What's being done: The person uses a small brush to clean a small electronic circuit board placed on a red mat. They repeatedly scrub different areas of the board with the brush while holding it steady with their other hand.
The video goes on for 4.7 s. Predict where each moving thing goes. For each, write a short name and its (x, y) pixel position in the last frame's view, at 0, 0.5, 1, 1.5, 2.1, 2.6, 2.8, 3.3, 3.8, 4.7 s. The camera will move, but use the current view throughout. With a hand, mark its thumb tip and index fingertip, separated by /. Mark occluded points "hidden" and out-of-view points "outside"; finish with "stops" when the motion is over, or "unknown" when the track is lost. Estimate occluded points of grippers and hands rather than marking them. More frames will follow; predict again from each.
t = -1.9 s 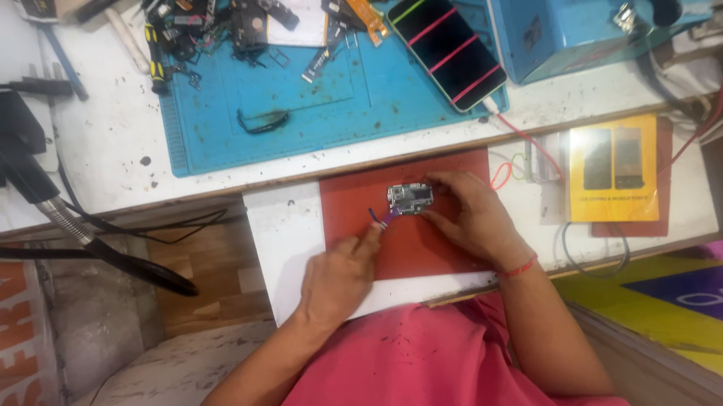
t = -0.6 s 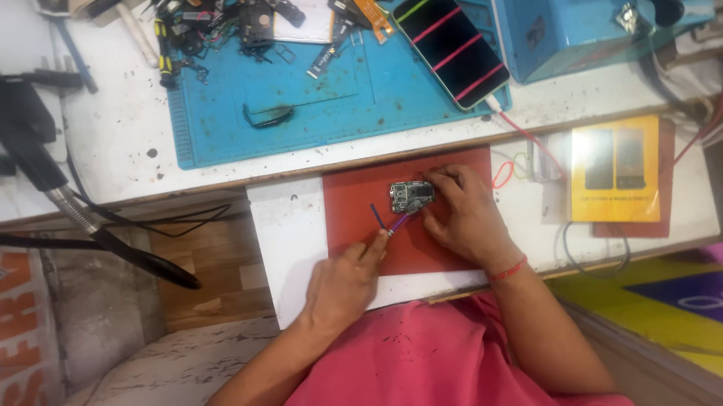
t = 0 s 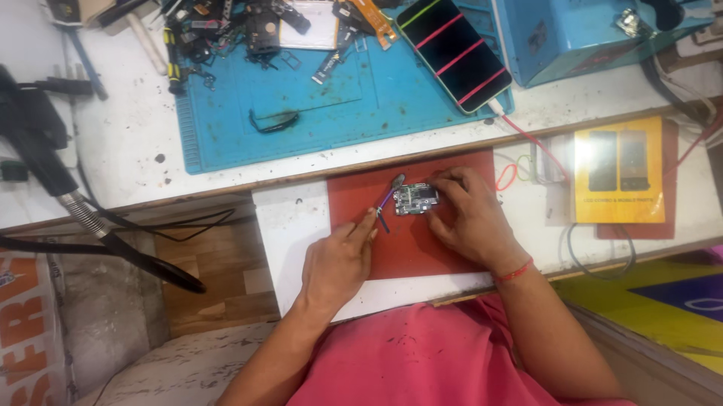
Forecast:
purple toothbrush: (382, 205) (391, 213) (396, 218) (396, 216) (403, 217) (404, 219) (405, 217) (406, 219) (406, 221) (398, 223)
left hand: (372, 234)/(373, 212) (378, 243)/(384, 221) (384, 246)/(389, 222) (385, 243)/(389, 219) (386, 246)/(392, 224) (388, 246)/(393, 224) (388, 246)/(394, 224) (391, 247)/(397, 226) (392, 247)/(397, 225) (386, 249)/(391, 224)

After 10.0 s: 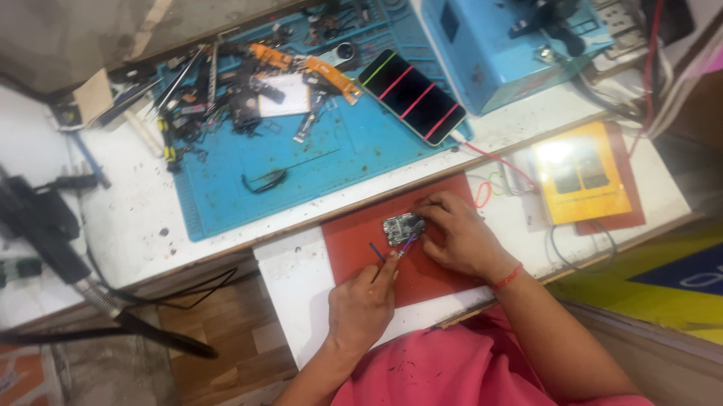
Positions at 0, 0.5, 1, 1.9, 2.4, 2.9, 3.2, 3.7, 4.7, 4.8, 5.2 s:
small circuit board: (403, 228) (394, 229) (395, 231) (394, 228) (397, 230) (395, 229) (397, 233) (397, 233) (388, 239) stops
purple toothbrush: (402, 249) (387, 250) (385, 255) (378, 246) (390, 253) (391, 252) (394, 248) (391, 307) (417, 227) (405, 243) (416, 233)
left hand: (393, 273)/(395, 251) (372, 271)/(376, 249) (374, 280)/(377, 258) (365, 273)/(373, 247) (374, 277)/(380, 256) (376, 276)/(383, 254) (382, 267)/(391, 264) (422, 319)/(431, 295) (396, 265)/(376, 238) stops
right hand: (427, 237)/(416, 209) (418, 239)/(410, 209) (421, 235)/(410, 213) (418, 231)/(409, 211) (421, 230)/(409, 210) (420, 231)/(407, 210) (415, 264)/(403, 249) (404, 320)/(402, 305) (450, 267)/(419, 234) (442, 267)/(412, 236) (448, 273)/(418, 244)

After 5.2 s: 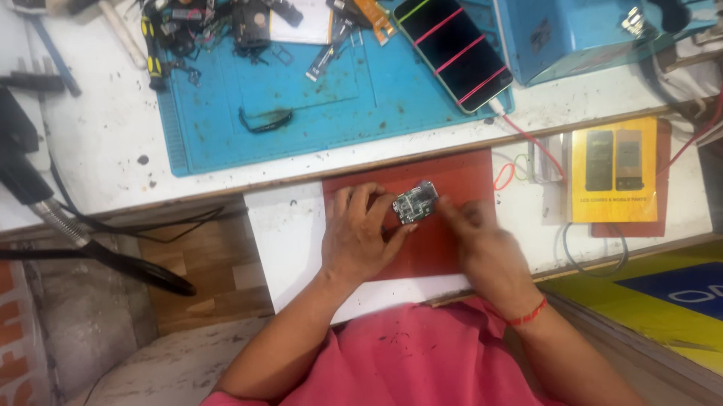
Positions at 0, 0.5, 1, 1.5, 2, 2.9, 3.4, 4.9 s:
small circuit board: (415, 203) (418, 199) (418, 196) (437, 203) (451, 212) (446, 186) (453, 188) (450, 191)
purple toothbrush: (437, 198) (417, 213) (431, 210) (428, 222) (455, 214) (454, 179) (439, 196) (443, 196)
left hand: (409, 228)/(394, 200) (407, 226)/(389, 188) (411, 223)/(394, 194) (418, 233)/(408, 200) (427, 234)/(419, 204) (420, 206)/(409, 169) (423, 209)/(415, 169) (430, 211)/(414, 178)
right hand: (466, 245)/(438, 211) (456, 241)/(429, 209) (469, 240)/(440, 204) (466, 245)/(438, 210) (477, 250)/(462, 213) (483, 210)/(459, 177) (469, 229)/(440, 196) (477, 234)/(450, 196)

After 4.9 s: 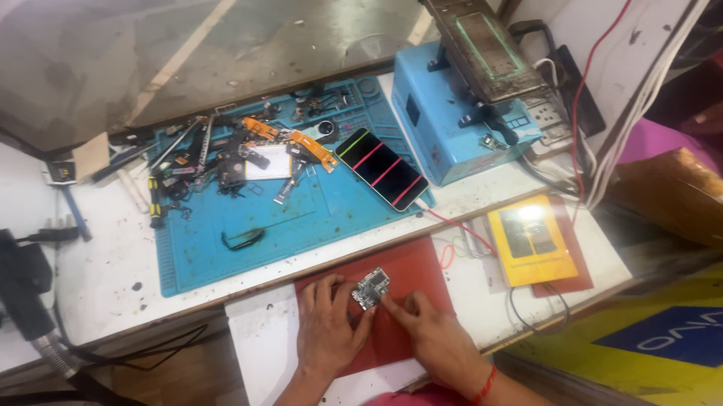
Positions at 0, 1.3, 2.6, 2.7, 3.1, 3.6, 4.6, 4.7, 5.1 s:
purple toothbrush: (380, 295) (363, 310) (374, 277) (364, 289) (374, 276) (382, 283) (375, 293) (364, 305) (372, 300)
left hand: (370, 311)/(353, 283) (358, 316)/(338, 286) (359, 300)/(343, 271) (358, 301)/(343, 273) (359, 304)/(340, 274) (364, 313)/(343, 286) stops
right hand: (414, 326)/(386, 294) (403, 339)/(367, 309) (400, 305)/(378, 277) (395, 308)/(370, 285) (401, 307)/(378, 280) (410, 317)/(382, 290) (409, 315)/(381, 289) (405, 323)/(371, 297) (406, 318)/(378, 293)

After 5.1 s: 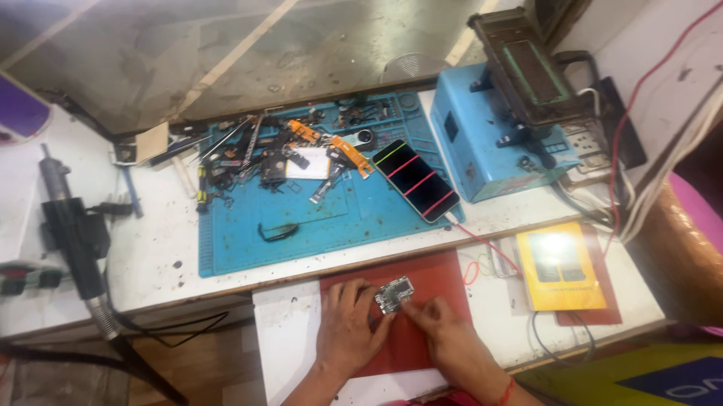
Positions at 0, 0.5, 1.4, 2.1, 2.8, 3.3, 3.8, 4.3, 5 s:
right hand: (432, 325)/(407, 297) (437, 321)/(409, 292) (435, 326)/(408, 297) (447, 336)/(420, 303) (428, 329)/(399, 298) (422, 328)/(394, 300) (423, 327)/(396, 299) (420, 329)/(393, 302) (430, 326)/(404, 294)

